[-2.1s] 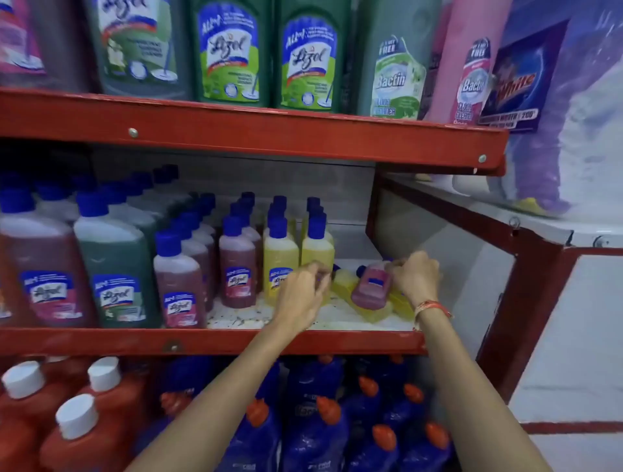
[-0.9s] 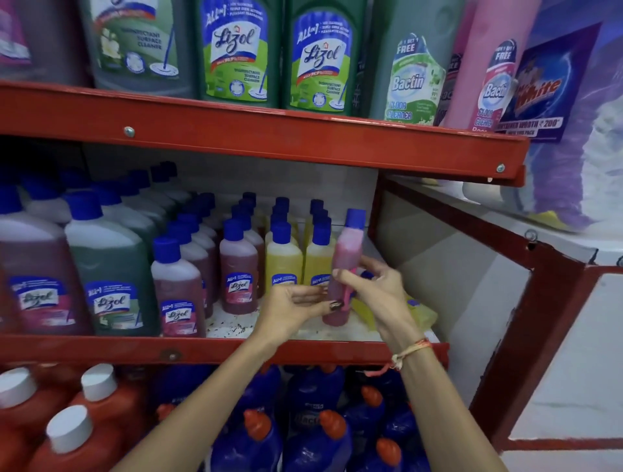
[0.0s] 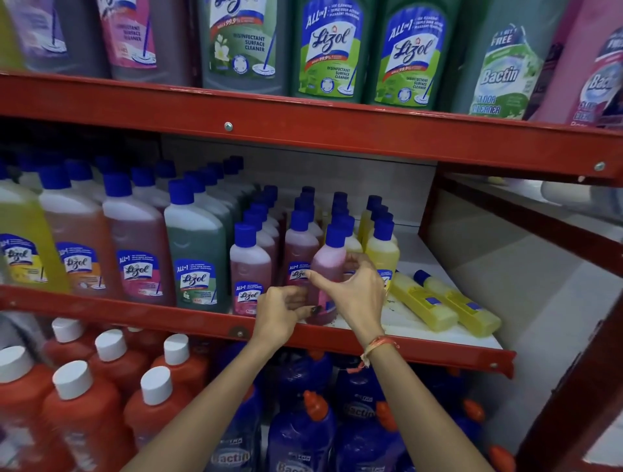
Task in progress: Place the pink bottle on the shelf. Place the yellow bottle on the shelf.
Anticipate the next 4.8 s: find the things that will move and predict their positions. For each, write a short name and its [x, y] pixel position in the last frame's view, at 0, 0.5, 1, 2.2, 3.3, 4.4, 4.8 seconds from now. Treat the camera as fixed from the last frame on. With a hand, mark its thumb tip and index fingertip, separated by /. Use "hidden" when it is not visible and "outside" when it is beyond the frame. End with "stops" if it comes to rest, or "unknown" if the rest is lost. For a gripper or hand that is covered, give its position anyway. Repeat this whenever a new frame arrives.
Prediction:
small pink Lizol bottle with blue cap: [326, 275] [321, 275] [303, 276] stops
small yellow Lizol bottle with blue cap: [421, 302] [421, 302] [421, 302] [419, 297] [371, 281] [358, 280] [346, 279]
left hand: [313, 310]/[304, 289] [316, 313]/[303, 282] [299, 312]/[280, 280] [400, 299]/[399, 296] [357, 293]/[352, 275] [344, 305]/[337, 282] [335, 306]/[326, 281]
right hand: [307, 270]/[341, 258] [315, 277]/[324, 260] [305, 279]/[314, 256] [409, 300]/[431, 290] [354, 308]/[379, 284] [365, 278]/[367, 254] [357, 276]/[356, 252]

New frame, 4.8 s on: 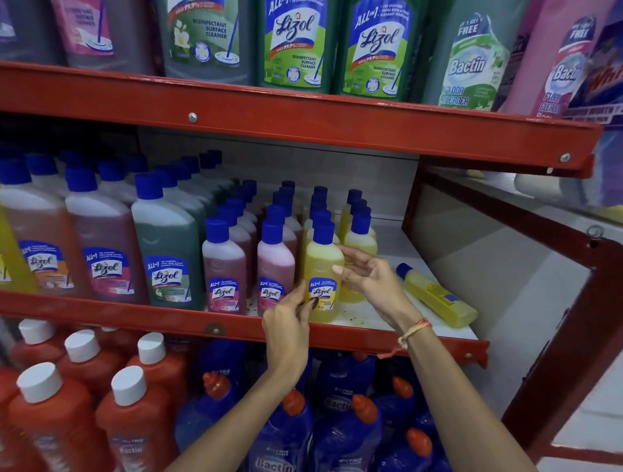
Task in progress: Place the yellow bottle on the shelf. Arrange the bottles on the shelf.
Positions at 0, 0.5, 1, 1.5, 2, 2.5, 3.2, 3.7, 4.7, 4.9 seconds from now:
small yellow Lizol bottle with blue cap: [438, 296] [438, 296] [434, 296] [404, 278] [384, 279] [387, 281] [373, 278] [369, 281] [360, 287] [360, 287]
left hand: [311, 301]/[302, 275] [391, 289]/[392, 271] [404, 302]/[412, 296] [383, 285]/[380, 266] [358, 306]/[361, 277] [368, 309]/[357, 284] [352, 310]/[349, 282] [347, 314]/[346, 289] [324, 313]/[304, 271] [319, 315]/[302, 272]
right hand: [333, 270]/[332, 246] [404, 264]/[403, 258] [417, 298]/[444, 295] [386, 298]/[404, 282] [367, 267]/[399, 262] [379, 290]/[380, 265] [382, 294]/[383, 280] [379, 303]/[377, 291] [323, 241]/[343, 222] [318, 252]/[336, 248]

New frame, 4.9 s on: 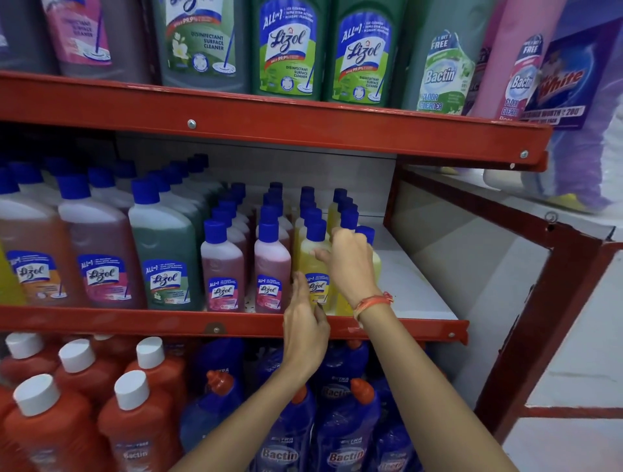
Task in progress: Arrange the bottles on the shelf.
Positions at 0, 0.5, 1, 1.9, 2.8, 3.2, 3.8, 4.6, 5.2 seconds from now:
left hand: [317, 306]/[298, 267] [312, 311]/[295, 263] [313, 312]/[294, 266] [264, 316]/[247, 270] [214, 305]/[215, 263] [203, 299]/[187, 257] [244, 297]/[240, 248] [203, 293]/[189, 246] [133, 302]/[130, 261]
right hand: [313, 248]/[328, 243] [308, 263]/[324, 243] [311, 266]/[321, 249] [266, 256]/[276, 240] [240, 228]/[256, 200] [225, 244]/[242, 206] [249, 238]/[273, 220] [209, 256]/[229, 209] [176, 248]/[187, 223]

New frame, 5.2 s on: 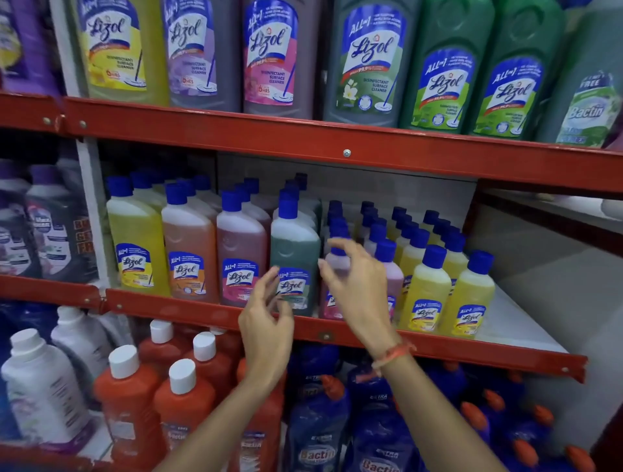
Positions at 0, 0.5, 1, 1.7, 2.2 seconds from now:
left hand: [281, 304]/[278, 267] [272, 314]/[265, 278] [223, 312]/[226, 270] [209, 315]/[214, 277] [164, 300]/[165, 269]
right hand: [322, 260]/[329, 238] [292, 308]/[314, 287] [253, 311]/[267, 280] [239, 305]/[263, 274] [184, 306]/[210, 274]

